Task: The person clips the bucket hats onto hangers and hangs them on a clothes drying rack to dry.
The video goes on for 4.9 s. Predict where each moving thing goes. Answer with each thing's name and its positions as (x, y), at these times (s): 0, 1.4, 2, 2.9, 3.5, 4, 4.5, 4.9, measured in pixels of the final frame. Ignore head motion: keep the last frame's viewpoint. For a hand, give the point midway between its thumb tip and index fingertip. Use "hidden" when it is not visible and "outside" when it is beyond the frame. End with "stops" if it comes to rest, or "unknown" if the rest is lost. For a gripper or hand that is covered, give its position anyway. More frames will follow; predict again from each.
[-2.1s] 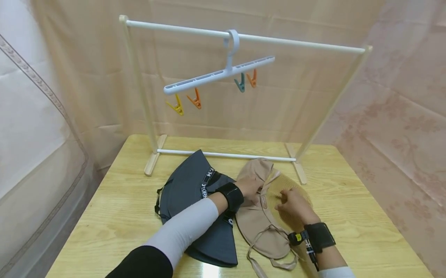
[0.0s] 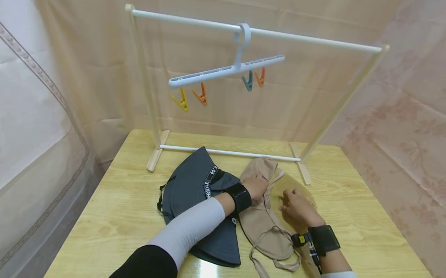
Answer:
right hand: (282, 202) (300, 199) (317, 214) (312, 211) (306, 209) (306, 206) (303, 199) (300, 198)

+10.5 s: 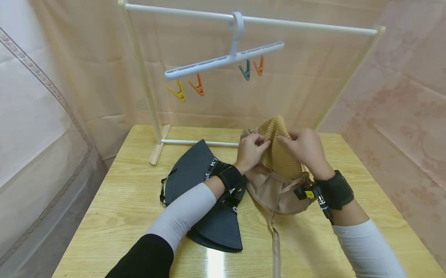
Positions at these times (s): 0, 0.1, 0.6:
right hand: (284, 141) (282, 138) (279, 123)

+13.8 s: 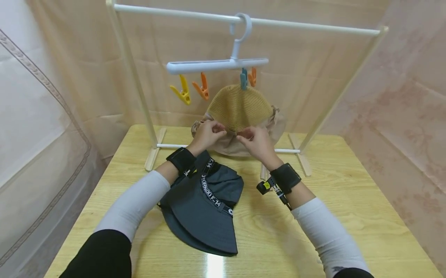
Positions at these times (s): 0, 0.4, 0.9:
left hand: (226, 130) (224, 136) (222, 144)
right hand: (239, 135) (237, 139) (237, 149)

